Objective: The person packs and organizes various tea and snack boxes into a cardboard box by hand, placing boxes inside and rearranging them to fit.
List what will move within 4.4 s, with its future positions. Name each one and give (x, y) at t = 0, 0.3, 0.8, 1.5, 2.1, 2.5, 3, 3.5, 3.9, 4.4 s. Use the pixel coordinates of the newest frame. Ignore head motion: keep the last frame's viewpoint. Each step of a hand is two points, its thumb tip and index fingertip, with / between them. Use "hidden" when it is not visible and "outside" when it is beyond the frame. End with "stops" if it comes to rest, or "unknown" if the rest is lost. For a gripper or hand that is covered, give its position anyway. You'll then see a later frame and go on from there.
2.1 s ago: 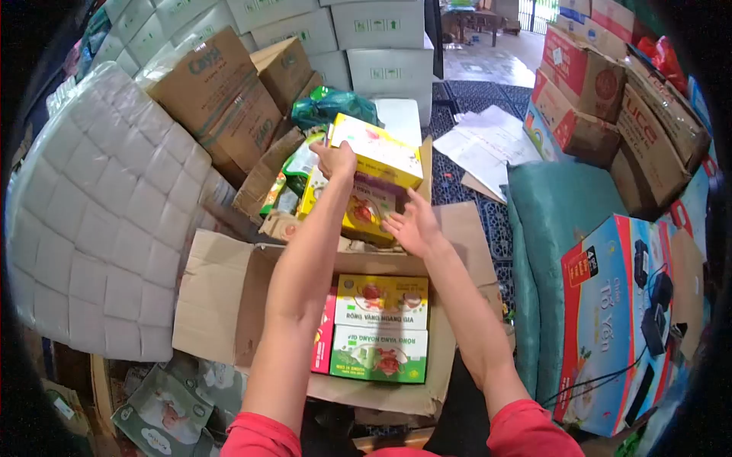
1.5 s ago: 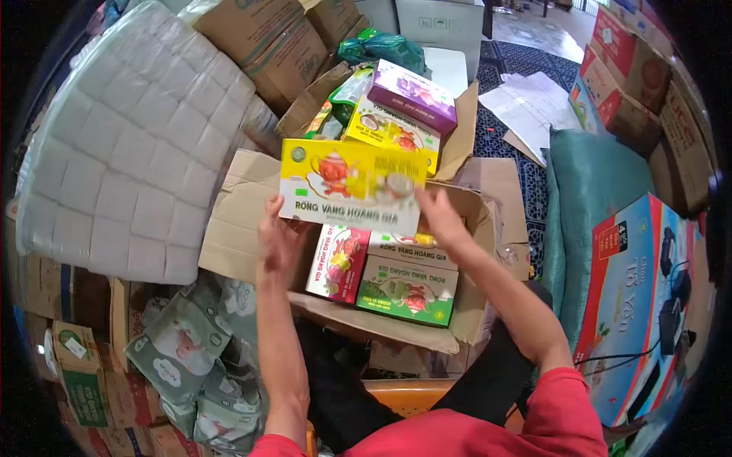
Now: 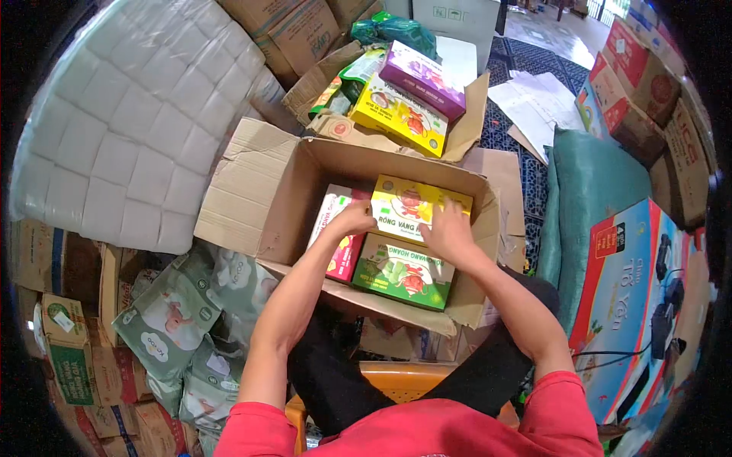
yellow and white cake box: (400, 115) (400, 115) (407, 110) (336, 167) (384, 265) (394, 270) (409, 269) (408, 268) (409, 269) (402, 268)
left hand: (376, 221)/(375, 212) (352, 133)/(353, 141) (379, 97)/(367, 96) (285, 193)/(277, 172) (360, 242)/(348, 249) (367, 265)/(360, 261) (366, 241)/(355, 229) (372, 250)/(369, 220) (382, 241)/(367, 229) (373, 253)/(365, 233)
right hand: (423, 227)/(438, 211) (399, 163)/(398, 159) (415, 142)/(444, 134) (399, 161)/(412, 151) (413, 275)/(432, 273) (419, 279)/(446, 278) (439, 249)/(460, 239) (434, 241)/(458, 234) (432, 267)/(460, 231) (420, 288)/(444, 237)

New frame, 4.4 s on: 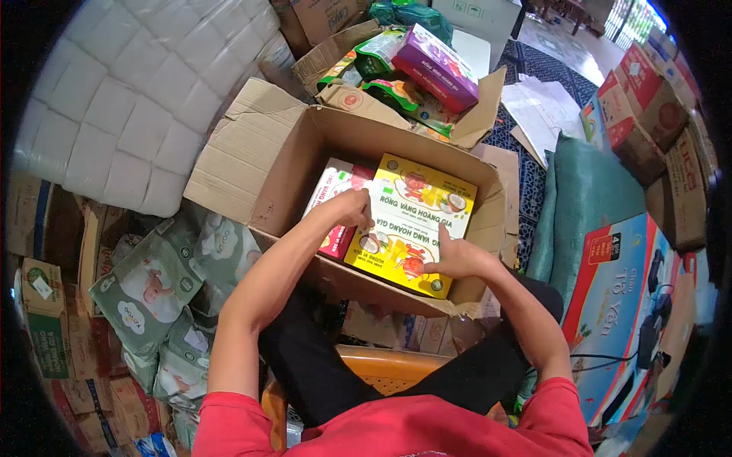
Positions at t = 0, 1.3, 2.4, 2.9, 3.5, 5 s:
purple and white cake box: (436, 66) (436, 66) (441, 68) (383, 79) (312, 152) (337, 205)
left hand: (372, 231)/(365, 211) (369, 225)/(363, 212) (415, 32)/(397, 48) (314, 70)/(315, 69) (236, 109)/(252, 98) (341, 167)/(325, 156)
right hand: (420, 271)/(447, 223) (410, 258)/(423, 241) (408, 185)/(409, 179) (455, 112)/(494, 96) (379, 197)/(361, 200) (372, 254)/(369, 242)

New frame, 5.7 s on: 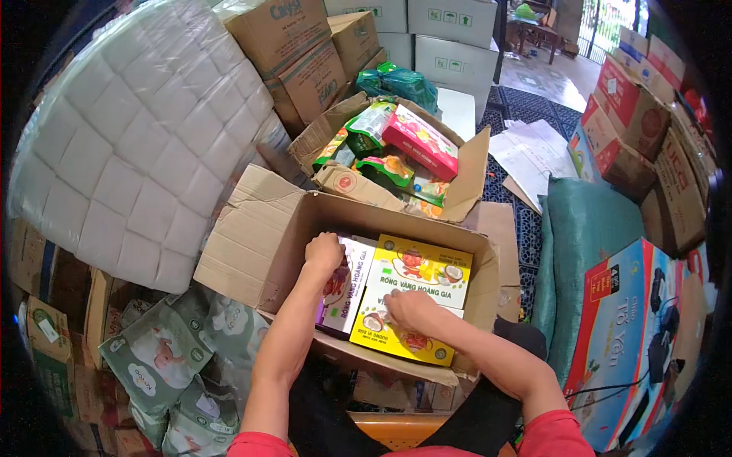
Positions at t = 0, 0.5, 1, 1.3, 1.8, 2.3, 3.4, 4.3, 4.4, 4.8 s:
pink and white cake box: (421, 143) (421, 143) (421, 143) (421, 143) (428, 142) (381, 154) (414, 268) (424, 271) stops
left hand: (344, 246)/(333, 244) (342, 247)/(334, 246) (344, 236)/(331, 240) (380, 161)/(377, 164) (408, 124)/(366, 131) (323, 169)/(311, 159) (378, 266)/(360, 271) (392, 282)/(372, 266) (392, 282)/(373, 265) (430, 338)/(420, 316)
right hand: (389, 315)/(394, 304) (420, 320)/(422, 315) (420, 324)/(419, 319) (395, 300)/(398, 295) (386, 293)/(385, 285) (436, 199)/(464, 184) (445, 270)/(461, 263) (441, 280)/(475, 259) (440, 285)/(475, 258) (395, 423)/(386, 406)

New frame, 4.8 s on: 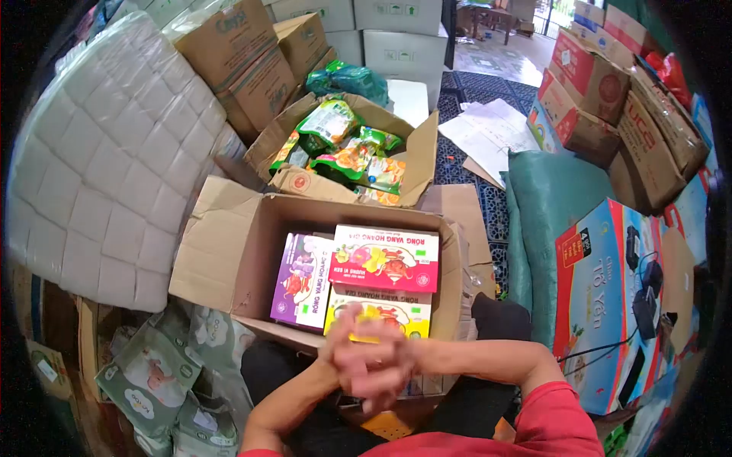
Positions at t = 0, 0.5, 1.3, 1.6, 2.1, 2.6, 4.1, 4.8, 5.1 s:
yellow and white cake box: (382, 296) (382, 296) (382, 296) (382, 296) (382, 296) (382, 296) (382, 296) (385, 257) (386, 255)
pink and white cake box: (384, 258) (384, 258) (384, 258) (380, 260) (365, 275) (332, 227) (373, 135) stops
left hand: (390, 319)/(373, 298) outside (324, 279)/(322, 257) (326, 268)/(313, 257) (319, 277)/(311, 274) (275, 248)/(264, 230) (299, 197)/(302, 196) (362, 256)/(344, 237) (364, 253)/(340, 220)
right hand: (365, 406)/(349, 388) outside (380, 267)/(390, 231) (416, 255)/(437, 228) (399, 284)/(427, 240) (388, 261)/(410, 223) (372, 277)/(372, 265) (400, 268)/(431, 236) (407, 270)/(441, 232)

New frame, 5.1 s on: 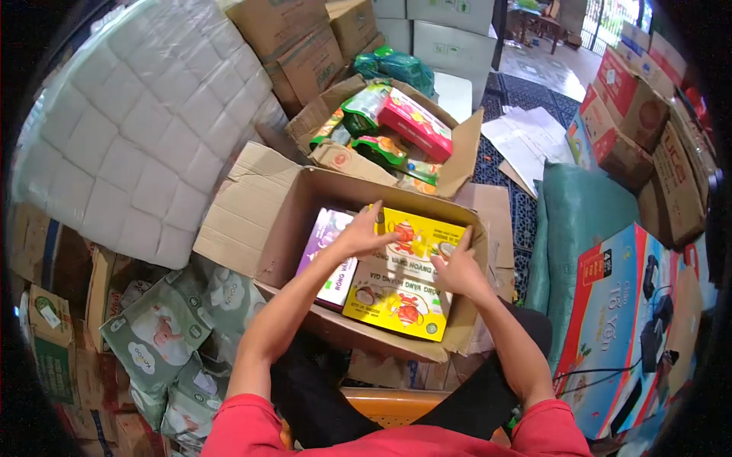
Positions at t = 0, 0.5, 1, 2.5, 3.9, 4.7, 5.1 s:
yellow and white cake box: (417, 242) (433, 209) (396, 128) (403, 160) stops
yellow and white cake box: (397, 305) (397, 305) (397, 305) (397, 305) (399, 305) (408, 268) (407, 279)
left hand: (397, 237)/(377, 201) (400, 256)/(385, 179) (322, 123)/(310, 104) (351, 248)/(350, 240) (383, 277)/(361, 253) (375, 236)/(373, 251) (383, 264)/(374, 265)
right hand: (435, 260)/(473, 228) (446, 232)/(479, 201) (443, 175)/(433, 157) (423, 260)/(424, 245) (420, 295)/(440, 290) (435, 255)/(462, 234) (432, 276)/(465, 249)

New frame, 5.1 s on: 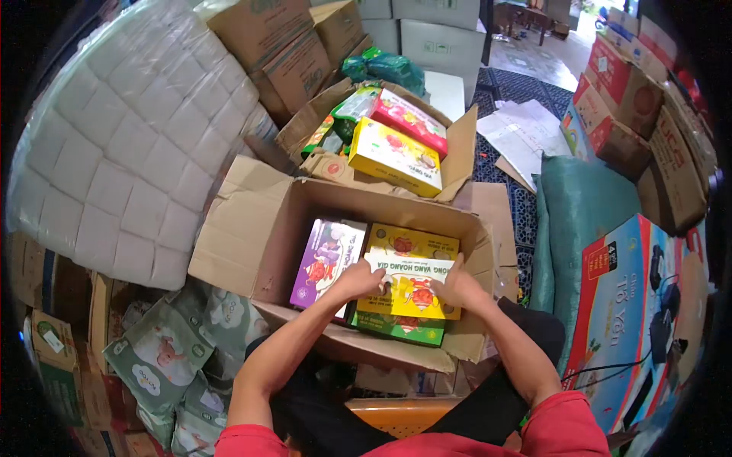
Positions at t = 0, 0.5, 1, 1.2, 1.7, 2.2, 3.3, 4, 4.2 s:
yellow and white cake box: (409, 287) (386, 245) (390, 127) (402, 137) (415, 152) (403, 150) stops
purple and white cake box: (327, 265) (327, 265) (327, 265) (327, 265) (327, 265) (328, 267) (379, 283) (367, 267) (369, 253)
left hand: (384, 274)/(374, 275) (334, 247)/(327, 219) (349, 106)/(347, 97) (363, 112)/(362, 107) (382, 143)/(368, 131) (313, 237)/(308, 235) (362, 273)/(352, 245) (339, 241)/(313, 230) (338, 236)/(327, 219)
right hand: (435, 283)/(467, 253) (450, 236)/(460, 223) (425, 167)/(434, 148) (432, 175)/(432, 165) (421, 192)/(422, 183) (409, 199)/(404, 182) (407, 267)/(428, 269) (395, 263)/(396, 278) (416, 241)/(400, 267)

